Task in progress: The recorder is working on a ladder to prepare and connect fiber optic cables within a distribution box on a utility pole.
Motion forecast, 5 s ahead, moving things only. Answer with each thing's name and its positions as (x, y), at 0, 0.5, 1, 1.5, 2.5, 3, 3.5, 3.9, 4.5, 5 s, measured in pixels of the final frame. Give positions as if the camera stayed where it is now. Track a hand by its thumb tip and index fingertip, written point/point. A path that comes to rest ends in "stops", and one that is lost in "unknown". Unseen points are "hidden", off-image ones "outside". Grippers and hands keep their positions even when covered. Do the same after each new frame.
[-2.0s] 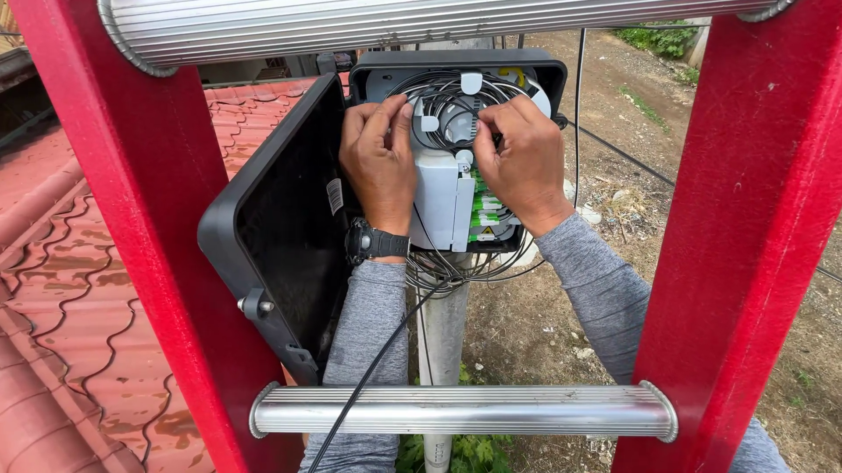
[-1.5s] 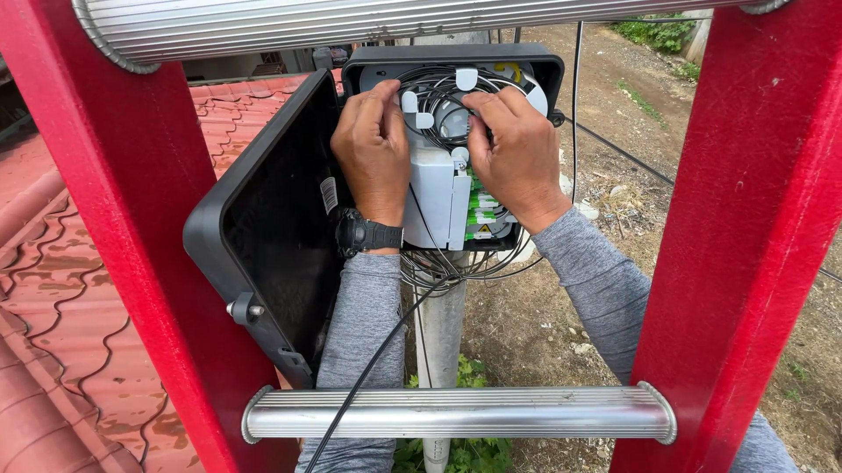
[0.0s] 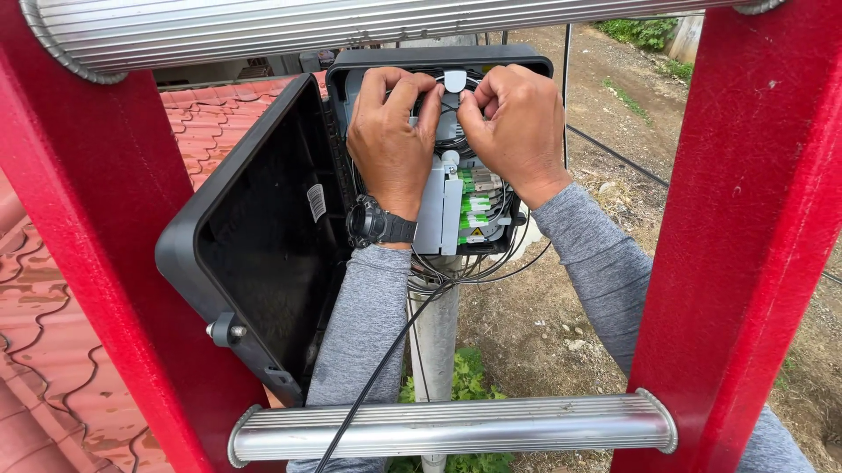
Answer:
thin black fiber cable with green connector: (450, 99) (454, 107) (446, 112) (448, 111) (411, 204) stops
stiff black cable with bent end: (366, 388) (366, 388) (366, 388) (366, 388) (366, 388) (366, 388) (366, 388) (366, 388) (269, 403) (262, 458)
left hand: (439, 88)/(429, 85) (423, 87)/(409, 70) (402, 111)/(397, 102) (403, 109)/(395, 102) (430, 408)/(437, 368) unknown
right hand: (461, 93)/(481, 108) (514, 89)/(520, 97) (484, 140)/(494, 145) (490, 134)/(509, 147) (838, 348)/(802, 371) outside outside/(498, 457) (458, 357)/(506, 296) (422, 350)/(424, 327) (441, 324)/(461, 295)

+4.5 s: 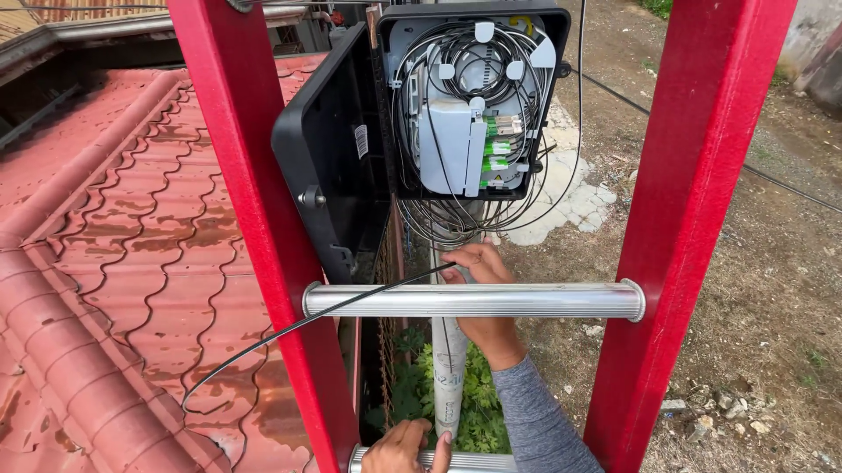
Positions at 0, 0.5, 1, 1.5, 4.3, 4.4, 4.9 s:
thin black fiber cable with green connector: (437, 147) (437, 147) (437, 147) (437, 147) (530, 120) (517, 176) (512, 259)
stiff black cable with bent end: (309, 319) (322, 305) stops
left hand: (441, 434)/(425, 425) (442, 434)/(426, 434) (443, 444)/(425, 442) (444, 442)/(426, 441) unknown
right hand: (440, 274)/(443, 256) (457, 258)/(476, 236) (489, 244)/(490, 243) (486, 172)/(486, 184) (526, 125)/(527, 132) (540, 159)/(533, 166) (497, 260)/(498, 278)

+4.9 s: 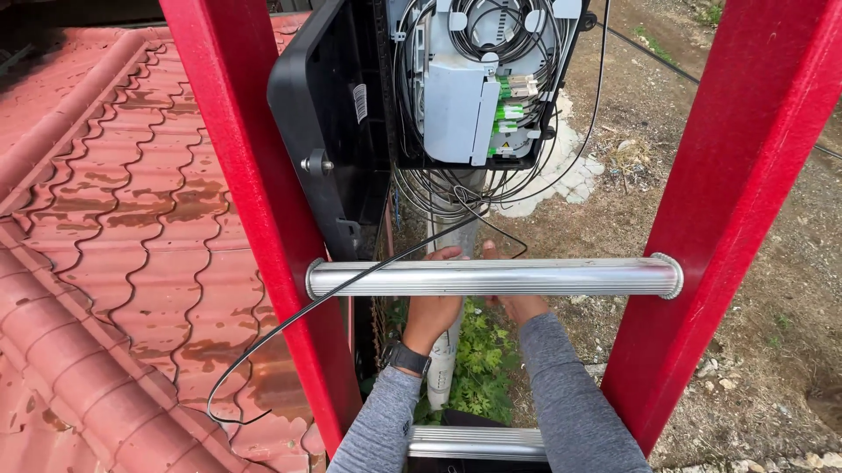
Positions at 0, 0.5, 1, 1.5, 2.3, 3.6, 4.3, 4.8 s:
thin black fiber cable with green connector: (507, 240) (522, 224) (528, 210) (479, 171) (491, 193) (432, 221) (348, 316) (440, 225)
stiff black cable with bent end: (322, 300) (322, 300) (322, 300) (322, 300) (323, 279) (254, 258) (317, 291) (317, 291)
left hand: (464, 267)/(456, 253) (447, 238)/(448, 246) (518, 240)/(521, 244) (503, 187)/(503, 178) (499, 188)/(490, 175) (426, 209)/(437, 216) (340, 315)/(342, 314) (447, 246)/(433, 228)
right hand: (491, 242)/(491, 260) (521, 220)/(521, 250) (543, 145)/(538, 145) (552, 127)/(501, 167) (548, 144)/(507, 134) (443, 228)/(433, 223) (431, 295)/(444, 284) (426, 217)/(433, 202)

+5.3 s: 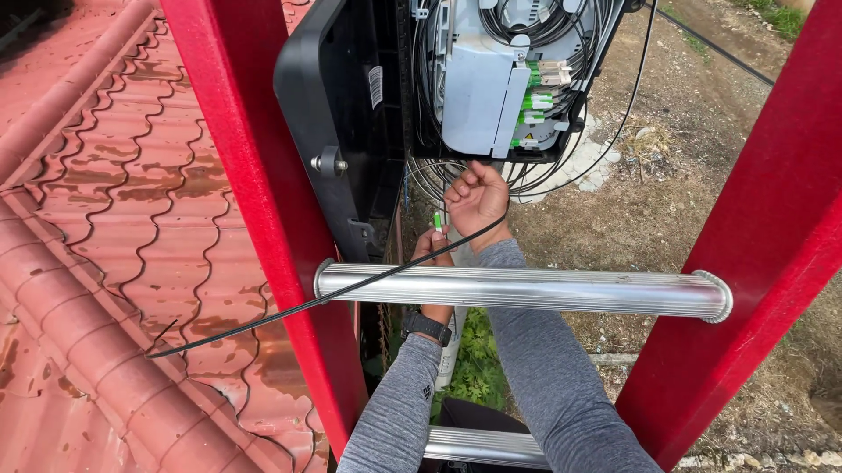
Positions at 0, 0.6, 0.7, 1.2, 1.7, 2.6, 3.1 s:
thin black fiber cable with green connector: (438, 226) (442, 227) (438, 227) (420, 232) (420, 230) (415, 233) (449, 209)
left hand: (438, 234)/(446, 229) (443, 233)/(452, 231) (439, 233)/(449, 232) (422, 234)/(433, 231) (422, 238)/(431, 232) (416, 237)/(427, 232) (448, 211)/(453, 210)
right hand: (474, 163)/(478, 175) (472, 164)/(483, 181) (468, 166)/(476, 178) (466, 156)/(474, 148) (465, 149)/(465, 166) (456, 180)/(462, 172) (455, 229)/(459, 213)

